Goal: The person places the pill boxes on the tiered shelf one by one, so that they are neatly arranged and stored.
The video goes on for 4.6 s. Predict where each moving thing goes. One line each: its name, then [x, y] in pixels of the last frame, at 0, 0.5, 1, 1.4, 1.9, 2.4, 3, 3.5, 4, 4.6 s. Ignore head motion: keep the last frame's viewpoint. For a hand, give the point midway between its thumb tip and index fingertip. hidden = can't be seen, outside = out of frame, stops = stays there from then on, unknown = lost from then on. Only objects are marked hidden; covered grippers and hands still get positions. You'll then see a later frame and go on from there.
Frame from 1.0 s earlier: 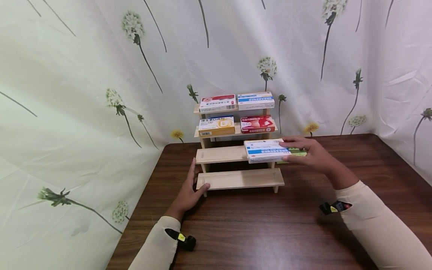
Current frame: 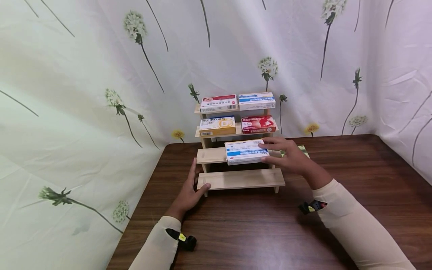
white and blue pill box: [247, 151] [236, 150] [225, 153] [220, 154] [216, 154] stops
right hand: [252, 153] [241, 151] [230, 153] [224, 154] [219, 155] [218, 155] [218, 155] [220, 156] [229, 157] [241, 157]

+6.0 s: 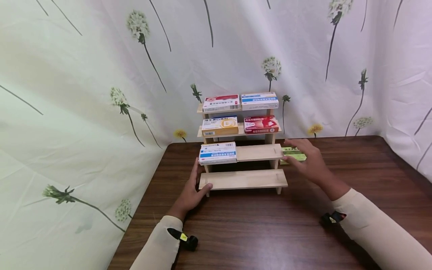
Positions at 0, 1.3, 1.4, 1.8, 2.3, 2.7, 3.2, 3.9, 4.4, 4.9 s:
right hand: [276, 149] [289, 145] [290, 145] [289, 147] [291, 149] [290, 151] [290, 154] [291, 154] [291, 152] [293, 148]

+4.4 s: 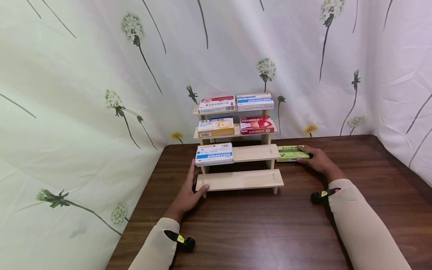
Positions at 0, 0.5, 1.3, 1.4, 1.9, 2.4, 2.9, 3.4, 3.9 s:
green pill box: [293, 153] [293, 149] [298, 142] [299, 142] [300, 139] [303, 141] [299, 148] [290, 148] [280, 147]
right hand: [287, 152] [289, 148] [294, 141] [295, 141] [298, 138] [301, 141] [297, 147] [289, 149] [279, 149]

